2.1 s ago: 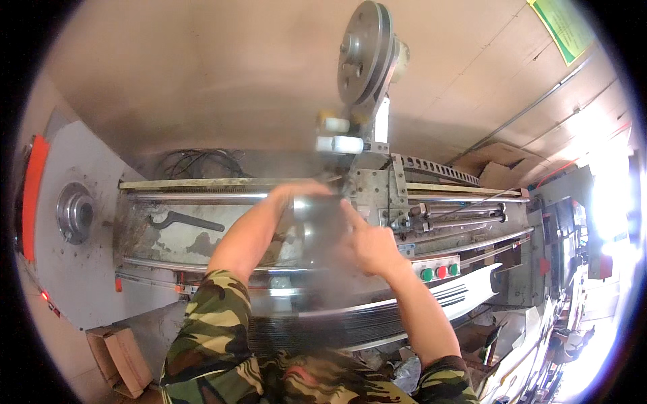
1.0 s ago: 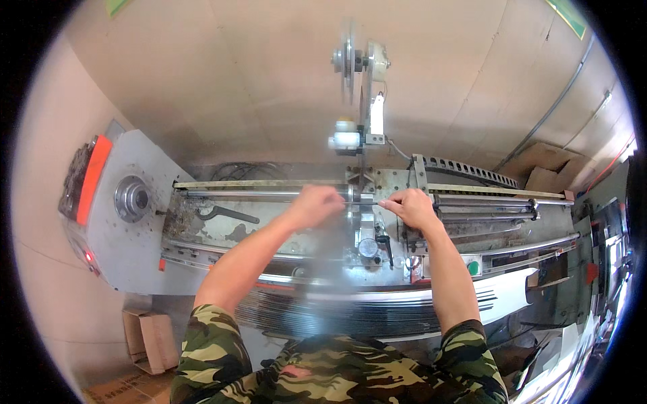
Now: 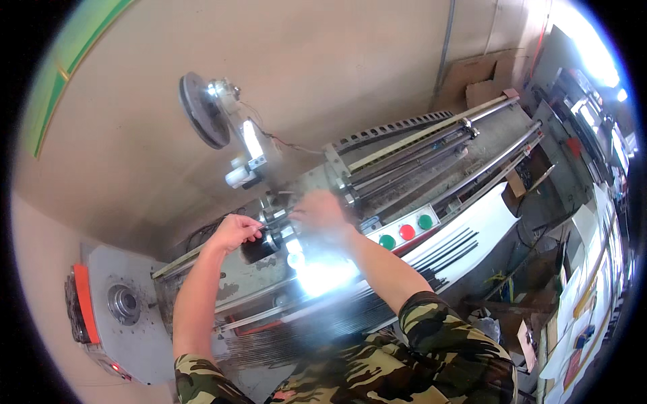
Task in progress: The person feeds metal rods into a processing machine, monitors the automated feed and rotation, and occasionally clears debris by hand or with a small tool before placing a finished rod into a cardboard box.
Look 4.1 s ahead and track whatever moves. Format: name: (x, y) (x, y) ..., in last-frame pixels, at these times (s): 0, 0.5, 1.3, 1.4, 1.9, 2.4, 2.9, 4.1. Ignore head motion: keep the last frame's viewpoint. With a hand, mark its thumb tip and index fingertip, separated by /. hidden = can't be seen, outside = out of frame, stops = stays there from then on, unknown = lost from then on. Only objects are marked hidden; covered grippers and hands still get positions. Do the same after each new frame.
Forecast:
thin dark metal rod: (273, 221) (279, 225) (277, 225) (270, 230) (204, 265) (179, 281) (170, 283) (163, 289)
left hand: (257, 230)/(261, 228) (264, 229)/(260, 223) (246, 264)/(235, 238) (245, 269)/(233, 250) (188, 285)/(186, 278) (157, 308)/(149, 296) (150, 303)/(147, 294) (159, 311)/(147, 298)
right hand: (294, 220)/(297, 210) (407, 221)/(416, 203) (294, 220)/(298, 214) (289, 222)/(292, 217) (226, 269)/(213, 252) (218, 349)/(211, 340) (196, 302)/(190, 288) (176, 288)/(174, 280)

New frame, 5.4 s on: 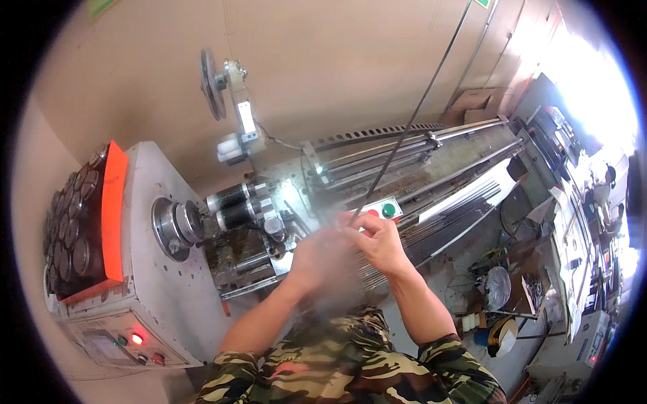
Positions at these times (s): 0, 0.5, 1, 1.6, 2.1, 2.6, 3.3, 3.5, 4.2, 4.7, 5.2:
thin dark metal rod: (409, 123) (404, 153) (462, 191) outside outside outside outside (440, 381) (315, 285) (301, 275) (297, 285)
left hand: (350, 242)/(349, 242) (374, 309)/(387, 313) (385, 326)/(382, 327) outside outside outside outside/(367, 394) (331, 286)/(322, 261) (296, 238)/(303, 230) (287, 193)/(277, 177) (256, 176)/(259, 174)
right hand: (344, 236)/(342, 230) (407, 282)/(405, 285) outside unknown

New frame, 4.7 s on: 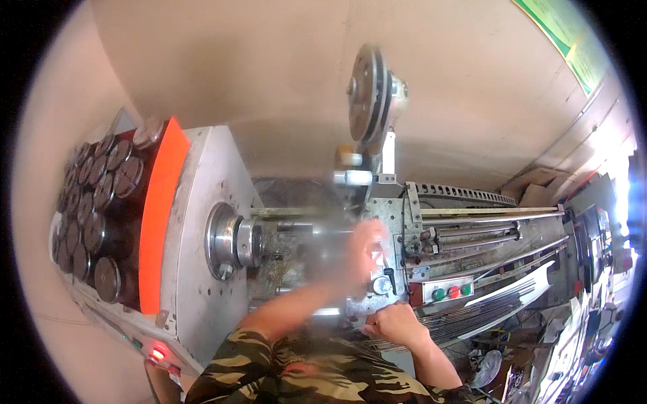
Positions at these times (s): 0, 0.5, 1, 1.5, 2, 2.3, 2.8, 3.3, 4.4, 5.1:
thin dark metal rod: (362, 329) (355, 339) (360, 346) (366, 351) (367, 325) (384, 291) (362, 230) (357, 228) (371, 225) (376, 232)
left hand: (381, 250)/(377, 230) (343, 202)/(344, 199) (319, 186)/(322, 184) (332, 189)/(334, 188) (320, 231)/(324, 230) (303, 236)/(296, 244) (344, 229)/(341, 234) (332, 232)/(329, 228) (329, 226)/(333, 215) (334, 250)/(338, 235)
right hand: (363, 328)/(374, 325) (354, 342)/(365, 340) (364, 349)/(370, 348) (372, 352)/(374, 353) (372, 327)/(379, 323) (384, 292)/(388, 288) (371, 234)/(374, 232) (369, 230)/(371, 230) (382, 226)/(385, 229) (390, 236)/(398, 229)

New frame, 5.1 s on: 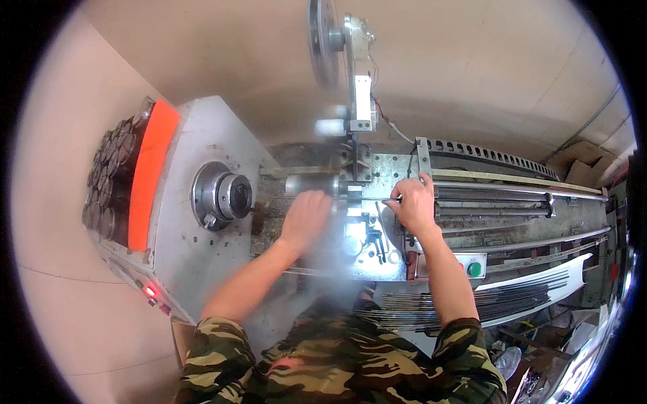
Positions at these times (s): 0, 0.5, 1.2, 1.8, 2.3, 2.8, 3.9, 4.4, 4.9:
thin dark metal rod: (369, 199) (371, 212) (348, 211) (347, 201) (352, 199) (326, 197) (319, 196) (325, 196) (332, 195)
left hand: (323, 216)/(326, 200) (328, 223)/(328, 214) (298, 222)/(299, 214) (287, 214)/(285, 209) (291, 209)/(291, 205) (290, 219)/(287, 205) (285, 228)/(275, 199) (282, 227)/(276, 198) (283, 207)/(279, 187)
right hand: (387, 204)/(395, 196) (337, 264)/(338, 259) (299, 258)/(298, 250) (318, 261)/(324, 238) (373, 237)/(383, 218) (345, 204)/(351, 198) (352, 196)/(359, 193) (348, 197)/(357, 193) (353, 194)/(363, 185)

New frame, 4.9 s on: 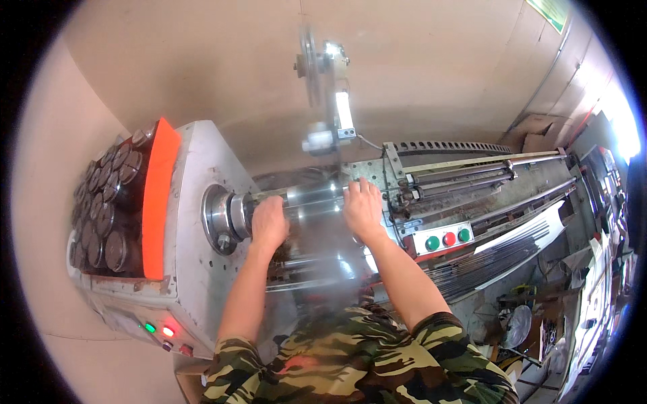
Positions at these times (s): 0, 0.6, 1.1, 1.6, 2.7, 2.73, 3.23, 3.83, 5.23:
thin dark metal rod: (329, 200) (341, 198) (351, 196) (357, 196) (368, 193) (369, 193) (365, 193) (370, 194) (373, 194)
left hand: (286, 219)/(281, 202) (292, 210)/(294, 189) (302, 209)/(304, 188) (311, 207)/(313, 187) (331, 205)/(337, 184) (331, 205)/(338, 184) (321, 207)/(329, 187) (322, 206)/(328, 188) (333, 204)/(338, 196)
right hand: (347, 195)/(352, 187) (360, 191)/(364, 186) (370, 190)/(375, 184) (380, 188)/(383, 184) (401, 183)/(405, 178) (402, 183)/(405, 178) (393, 188)/(395, 176) (404, 186)/(405, 174) (412, 188)/(412, 175)

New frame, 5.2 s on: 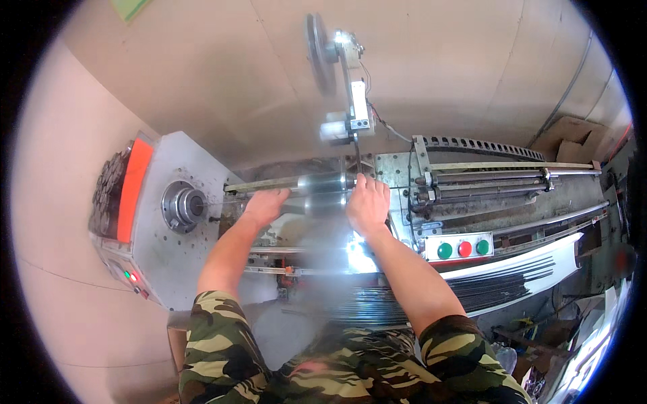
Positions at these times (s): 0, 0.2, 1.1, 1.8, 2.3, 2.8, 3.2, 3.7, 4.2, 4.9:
thin dark metal rod: (313, 196) (316, 196) (317, 195) (322, 194) (337, 192) (339, 194) (337, 194) (348, 195) (335, 197) (305, 200)
left hand: (277, 202)/(285, 194) (285, 202)/(294, 194) (255, 203)/(261, 195) (287, 200)/(294, 195) (316, 199)/(323, 193) (314, 199)/(319, 193) (301, 199)/(308, 193) (348, 196)/(353, 192) (323, 197)/(327, 194) (241, 205)/(246, 200)
right hand: (356, 193)/(361, 178) (358, 192)/(363, 177) (374, 190)/(379, 178) (382, 188)/(386, 175) (391, 188)/(396, 174) (414, 185)/(420, 174) (428, 187)/(434, 176) (394, 218)/(397, 205) (363, 201)/(370, 182) (335, 203)/(341, 196)

